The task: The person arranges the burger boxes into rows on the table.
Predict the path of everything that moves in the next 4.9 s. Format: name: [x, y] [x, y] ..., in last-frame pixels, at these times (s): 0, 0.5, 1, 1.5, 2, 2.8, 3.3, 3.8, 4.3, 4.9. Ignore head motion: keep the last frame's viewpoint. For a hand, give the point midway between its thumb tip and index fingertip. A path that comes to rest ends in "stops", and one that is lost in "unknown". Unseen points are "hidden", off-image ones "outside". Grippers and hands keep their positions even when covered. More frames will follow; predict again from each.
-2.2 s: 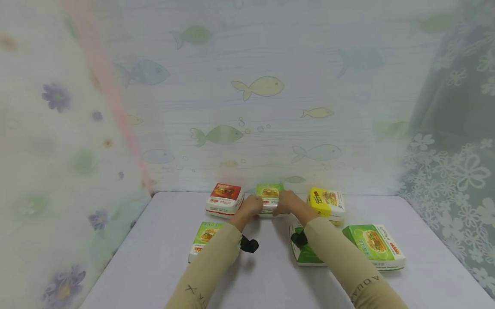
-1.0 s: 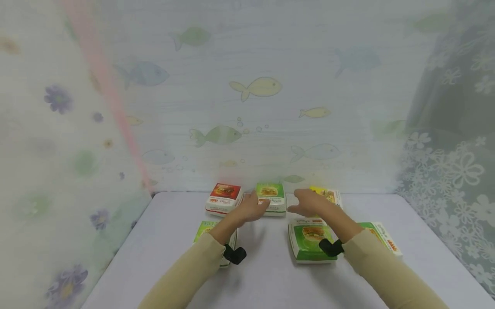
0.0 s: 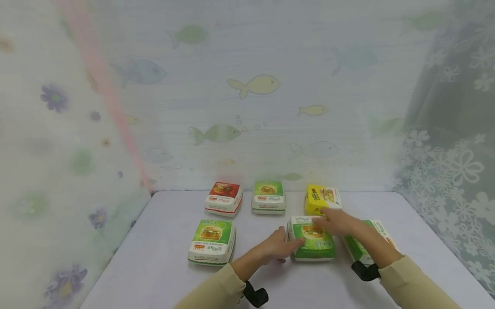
green and white burger box: [311, 238] [311, 239] [307, 242] [308, 242] [303, 242] [302, 242] [298, 243] [298, 242] [294, 241] [281, 238]
left hand: [291, 235] [295, 238] [285, 231] [288, 237] [284, 227] [284, 244] [277, 232] [278, 237] [275, 231] [265, 229]
right hand: [314, 217] [315, 227] [318, 233] [314, 229] [316, 238] [309, 228] [311, 234] [303, 230] [309, 242] [295, 240]

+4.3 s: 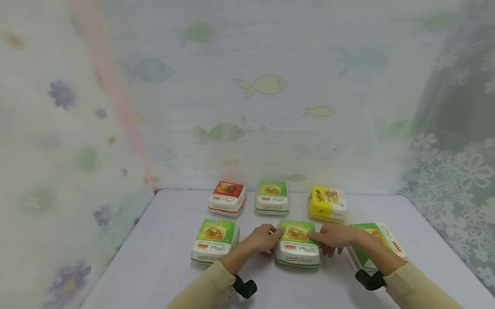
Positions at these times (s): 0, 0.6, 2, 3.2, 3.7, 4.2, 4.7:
green and white burger box: [298, 243] [285, 240] [275, 241] stops
left hand: [278, 232] [268, 230] [258, 236] [297, 209] [310, 204] stops
right hand: [313, 243] [299, 241] [289, 242] [332, 205] [338, 189] [334, 193] [339, 198]

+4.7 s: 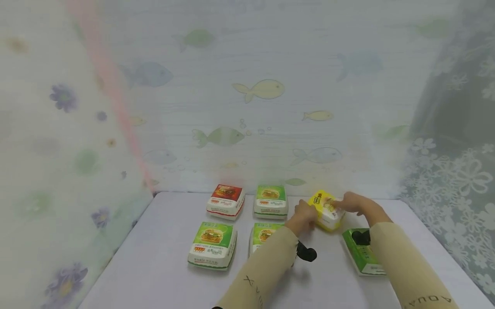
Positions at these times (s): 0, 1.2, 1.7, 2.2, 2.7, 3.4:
right hand: [336, 202] [334, 205] [334, 208] [331, 204] [332, 204] [343, 214]

